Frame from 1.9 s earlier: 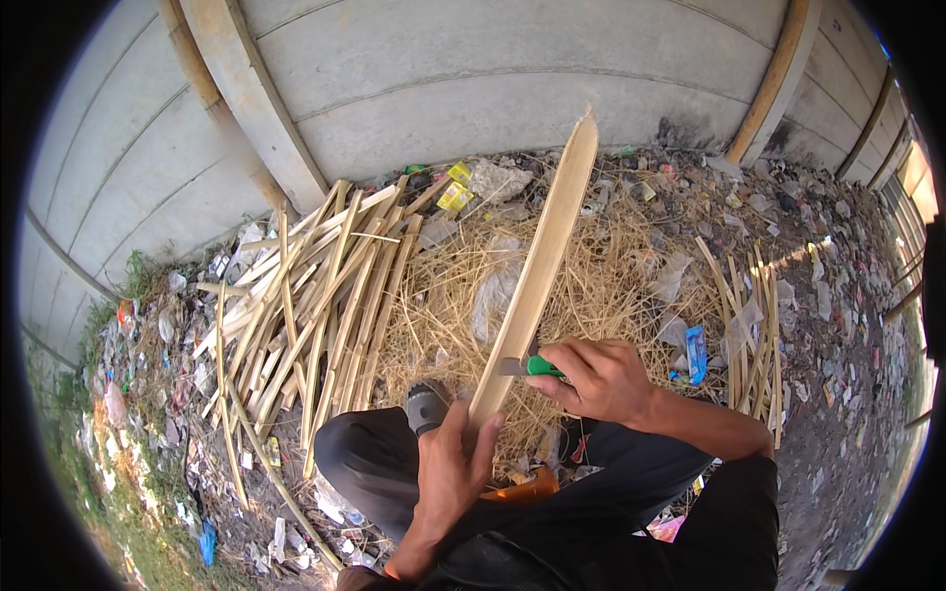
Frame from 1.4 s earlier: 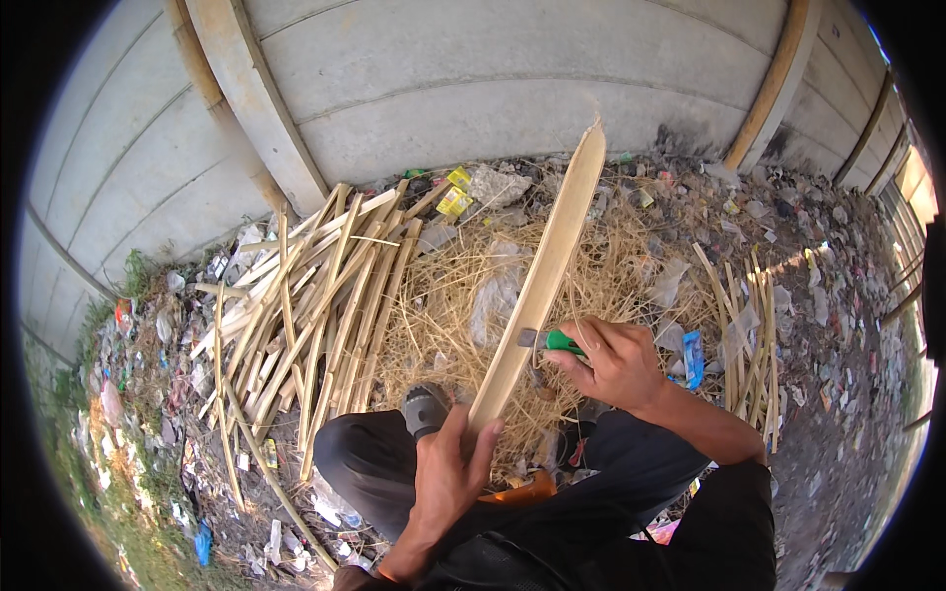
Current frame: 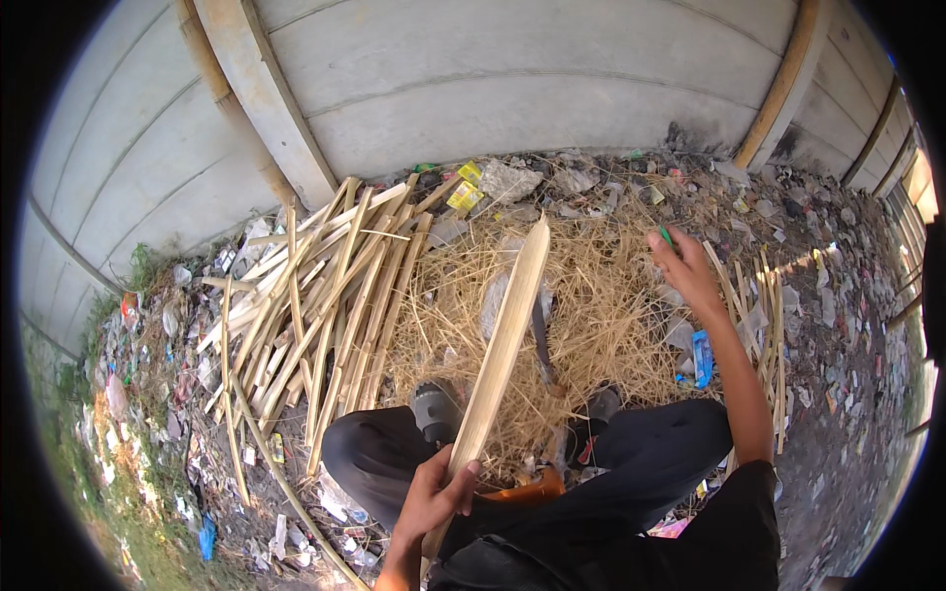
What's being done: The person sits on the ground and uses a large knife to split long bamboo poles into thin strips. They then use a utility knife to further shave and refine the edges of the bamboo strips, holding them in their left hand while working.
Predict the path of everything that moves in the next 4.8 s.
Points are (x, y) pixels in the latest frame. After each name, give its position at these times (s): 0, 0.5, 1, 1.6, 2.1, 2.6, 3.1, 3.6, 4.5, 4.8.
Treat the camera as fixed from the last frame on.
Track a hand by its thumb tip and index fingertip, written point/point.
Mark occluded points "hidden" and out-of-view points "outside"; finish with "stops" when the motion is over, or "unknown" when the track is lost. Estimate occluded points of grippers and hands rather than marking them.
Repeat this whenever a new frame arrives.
wide bamboo strip: (497, 366) (533, 371) (535, 342) (539, 316) (532, 342) (518, 371) (544, 333) (537, 335) (529, 334) (537, 331)
green utility knife: (668, 239) (621, 289) (598, 343) (550, 388) (579, 342) (635, 293) (548, 402) stops
left hand: (476, 464)/(478, 467) (496, 464)/(498, 454) (516, 428)/(507, 424) (520, 415)/(511, 407) (516, 433)/(504, 437) (499, 454)/(494, 456) (514, 431)/(519, 417) (509, 430)/(516, 417) (506, 425)/(497, 430) (515, 420)/(502, 423)
right hand: (651, 237)/(647, 239) (581, 308)/(576, 287) (582, 356)/(590, 338) (540, 404)/(551, 377) (571, 347)/(580, 326) (623, 297)/(625, 288) (539, 418)/(548, 391) (539, 412)/(547, 386) (545, 408)/(556, 383) (534, 413)/(548, 390)

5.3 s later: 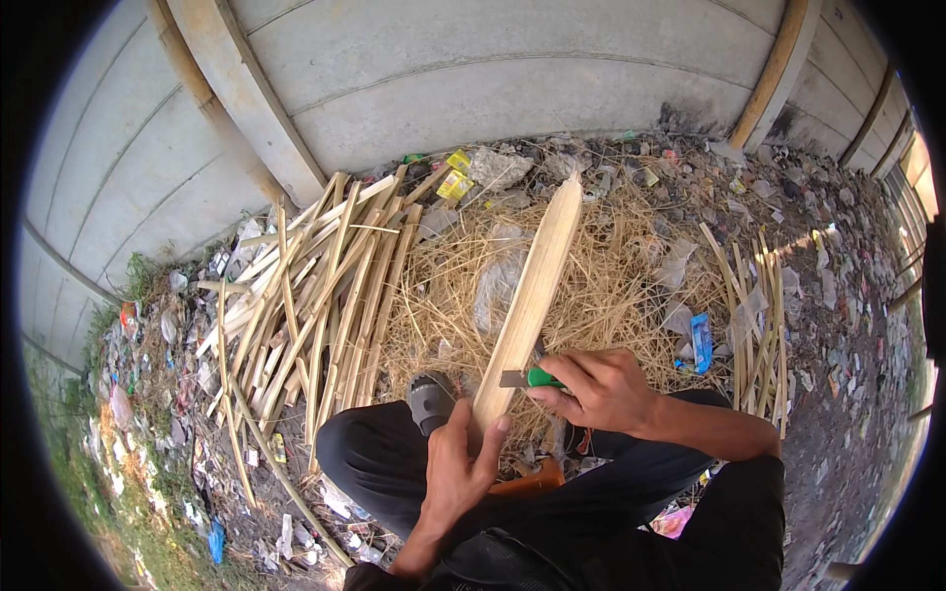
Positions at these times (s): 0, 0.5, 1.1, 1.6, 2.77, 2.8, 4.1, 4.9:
wide bamboo strip: (523, 322) (523, 353) (518, 324) (525, 325) (521, 336) (521, 336) (526, 327) (514, 384)
green utility knife: (542, 378) (635, 256) (534, 389) (547, 366) (534, 383) (534, 383) hidden (664, 235)
left hand: (504, 419)/(484, 427) (494, 445)/(474, 451) (500, 422)/(482, 429) (500, 427)/(504, 418) (494, 430)/(504, 429) (494, 430)/(504, 431) (506, 420)/(484, 433) (489, 459)/(470, 467)
right hand: (532, 393)/(549, 371) (609, 267)/(619, 256) (525, 405)/(539, 382) (531, 392)/(548, 369) (524, 401)/(537, 379) (524, 401)/(538, 379) (536, 382)/(551, 363) (642, 233)/(647, 236)

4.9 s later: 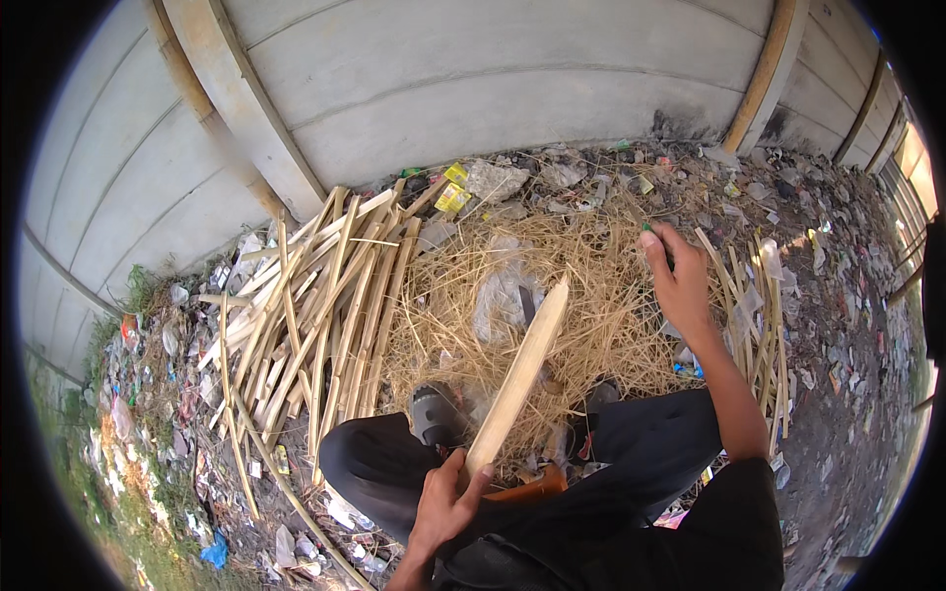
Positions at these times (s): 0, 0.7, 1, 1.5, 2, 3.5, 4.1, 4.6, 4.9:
wide bamboo strip: (513, 390) (497, 288) (496, 300) (488, 352) (551, 378) (563, 327) (530, 323) (518, 316) (537, 323)
green utility knife: (655, 239) (683, 254) (670, 248) (634, 265) (632, 274) (722, 269) (652, 317) (572, 307) (591, 322)
left hand: (491, 464)/(472, 473) (558, 281)/(529, 260) (551, 279)/(528, 268) (569, 280)/(548, 273) (588, 315)/(567, 315) (591, 311)/(587, 310) (559, 312)/(562, 305) (565, 319)/(549, 303) (578, 332)/(563, 311)
right hand: (634, 239)/(639, 242) (665, 226)/(647, 210) (655, 216)/(635, 210) (615, 238)/(609, 235) (604, 266)/(609, 249) (706, 270)/(707, 265) (658, 284)/(636, 302) (599, 352)/(601, 338) (502, 497)/(502, 498)

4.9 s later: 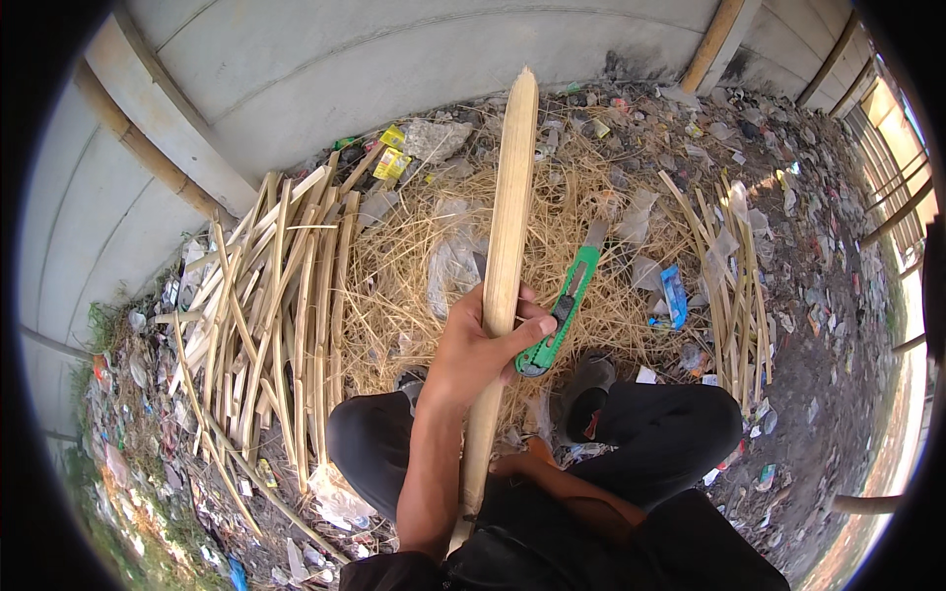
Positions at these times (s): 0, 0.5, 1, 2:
wide bamboo strip: (498, 313) (466, 294) (479, 273) (459, 230)
green utility knife: (563, 306) (524, 287) (534, 272) (512, 235)
left hand: (550, 321)/(529, 294) (518, 307)/(498, 289) (525, 289)/(506, 272) (502, 249)/(485, 240)
right hand: (489, 474)/(489, 474) (488, 480)/(489, 481) (496, 490)/(498, 490) (497, 496)/(506, 498)

